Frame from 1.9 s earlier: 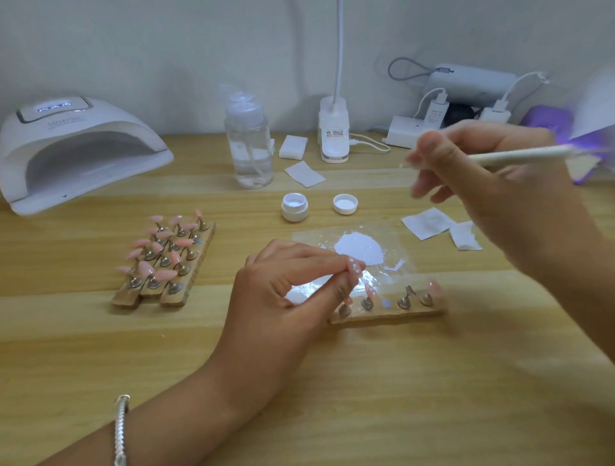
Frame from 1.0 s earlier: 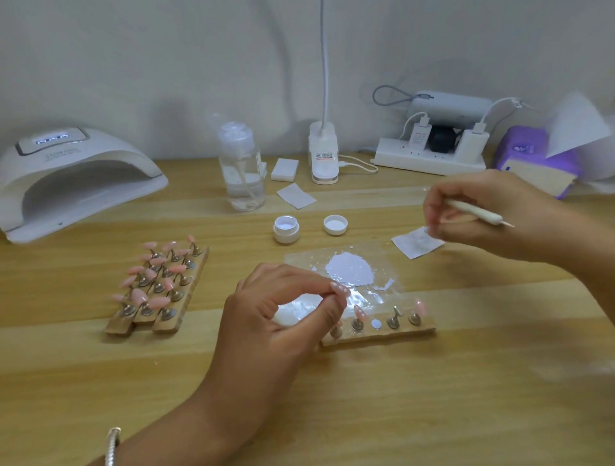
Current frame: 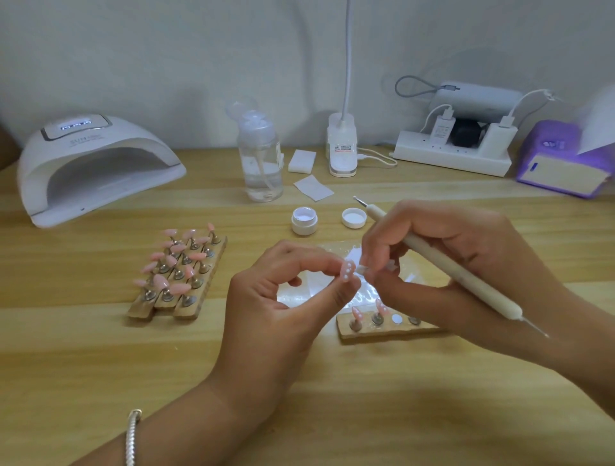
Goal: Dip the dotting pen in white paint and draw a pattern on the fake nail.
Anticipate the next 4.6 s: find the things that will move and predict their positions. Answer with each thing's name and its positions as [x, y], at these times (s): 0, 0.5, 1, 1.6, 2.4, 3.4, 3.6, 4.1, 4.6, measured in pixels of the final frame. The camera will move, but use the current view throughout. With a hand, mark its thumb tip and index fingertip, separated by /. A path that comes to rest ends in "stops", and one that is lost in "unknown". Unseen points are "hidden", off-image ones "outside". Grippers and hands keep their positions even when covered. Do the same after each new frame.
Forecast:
white dotting pen: [448, 264] [444, 266] [445, 264] [442, 267] [440, 268] [440, 265] [438, 265] [437, 273] [437, 273]
right hand: [373, 276]/[379, 274] [371, 274]/[380, 276] [373, 273]/[380, 275] [371, 279]/[374, 278] [373, 281]/[376, 278] [370, 273]/[375, 273] [369, 275]/[375, 274] [370, 280]/[372, 281] [362, 284]/[367, 282]

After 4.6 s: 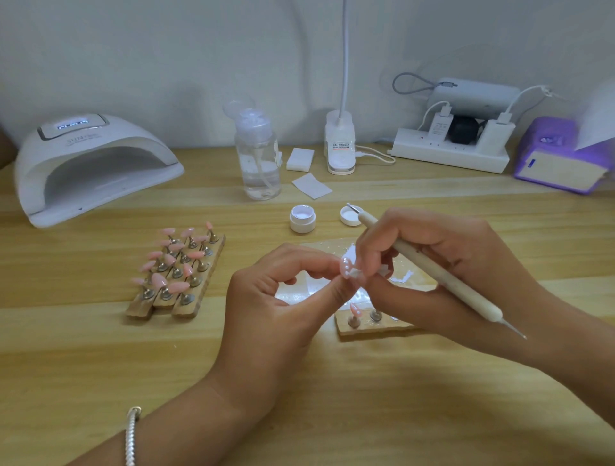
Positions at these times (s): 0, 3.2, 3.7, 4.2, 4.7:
white dotting pen: [433, 269] hidden hidden [454, 280] [478, 269]
pink fake nail on metal stand: [346, 268] hidden hidden [402, 309] [402, 309]
left hand: [364, 281]/[358, 274] [380, 332]/[372, 315] stops

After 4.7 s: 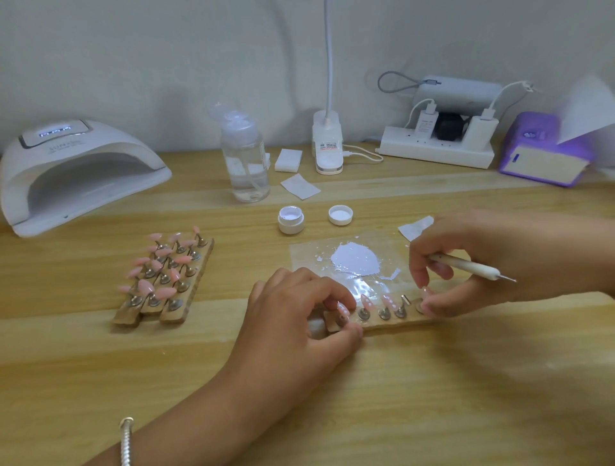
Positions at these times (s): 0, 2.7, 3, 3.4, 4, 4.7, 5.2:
white dotting pen: [461, 264] [438, 224] [420, 233] [418, 234] [433, 211] [475, 242] [468, 247]
pink fake nail on metal stand: [424, 300] [327, 258] [333, 263] [339, 273] [343, 276] [358, 292] [357, 293]
left hand: [367, 329]/[362, 315] [323, 263]/[338, 269] [337, 270]/[342, 271] [342, 287]/[346, 279] [348, 289]/[349, 286] [364, 298]/[364, 292] [363, 293]/[362, 290]
right hand: [423, 315]/[404, 284] [367, 220]/[340, 199] [382, 208]/[381, 245] [382, 209]/[382, 246] [415, 169]/[375, 205] [372, 214]/[380, 268] [365, 223]/[377, 272]

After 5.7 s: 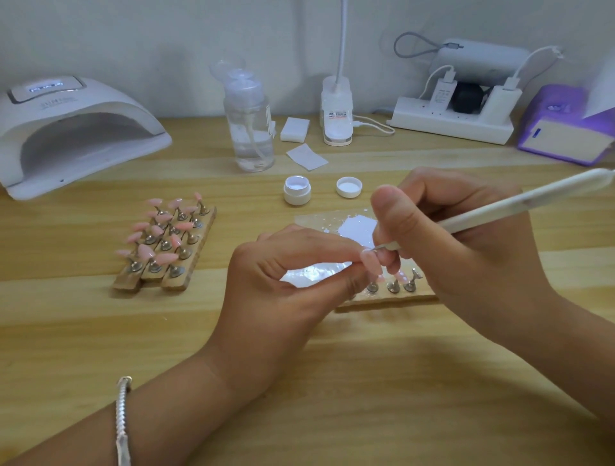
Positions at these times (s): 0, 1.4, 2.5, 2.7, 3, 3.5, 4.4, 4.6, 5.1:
white dotting pen: [492, 211] [525, 172] [431, 205] [429, 207] [430, 206] [458, 180] [488, 208] [488, 210] [484, 212]
pink fake nail on metal stand: [370, 262] [367, 259] [357, 255] [356, 254] [355, 252] [360, 257] [364, 262] stops
left hand: [375, 263]/[375, 256] [377, 264]/[374, 255] [370, 263]/[361, 260] [370, 260]/[359, 261] [371, 262]/[358, 261] [370, 266]/[366, 265] stops
right hand: [374, 190]/[387, 242] [420, 141]/[435, 204] [395, 182]/[389, 219] [393, 184]/[387, 219] [393, 183]/[388, 217] [413, 147]/[392, 180] [399, 178]/[396, 234] [393, 186]/[394, 239] [386, 193]/[389, 243]

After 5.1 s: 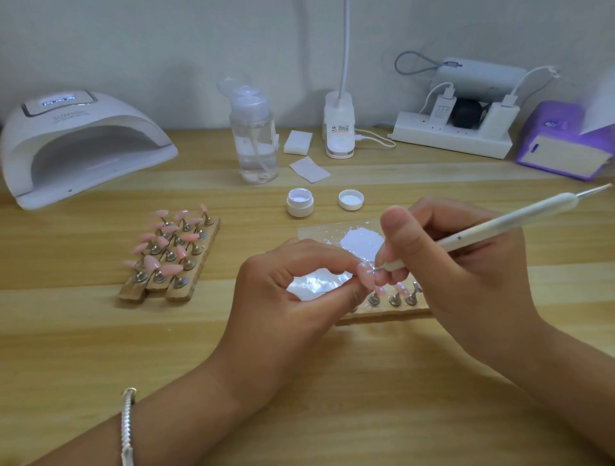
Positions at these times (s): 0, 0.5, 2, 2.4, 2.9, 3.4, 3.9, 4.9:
white dotting pen: [482, 231] [479, 232] [505, 196] [448, 207] [438, 217] [431, 220] [430, 222] [495, 234]
right hand: [388, 210]/[390, 258] [384, 213]/[387, 261] [427, 164]/[424, 226] [426, 170]/[395, 218] [432, 174]/[399, 221] [423, 177]/[394, 227] [421, 179]/[393, 226] [401, 197]/[411, 255]

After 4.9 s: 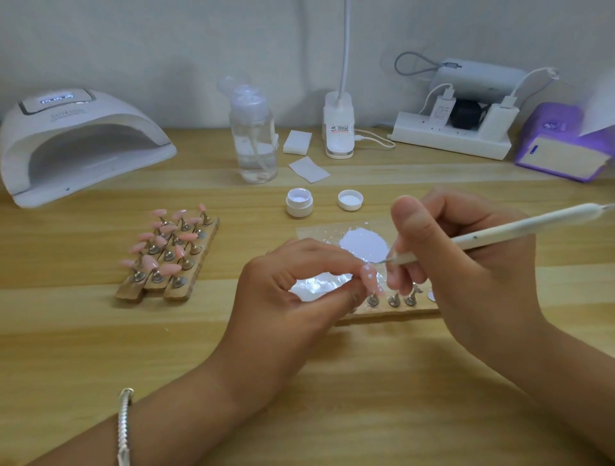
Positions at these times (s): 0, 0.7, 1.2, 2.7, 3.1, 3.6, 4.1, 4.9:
white dotting pen: [495, 234] [482, 239] [480, 239] [428, 221] [427, 227] [428, 227] [492, 221] [489, 259]
right hand: [401, 197]/[411, 255] [383, 209]/[395, 257] [378, 211]/[392, 256] [391, 194]/[381, 235] [389, 200]/[380, 238] [390, 201]/[381, 238] [395, 188]/[395, 221] [393, 216]/[387, 264]

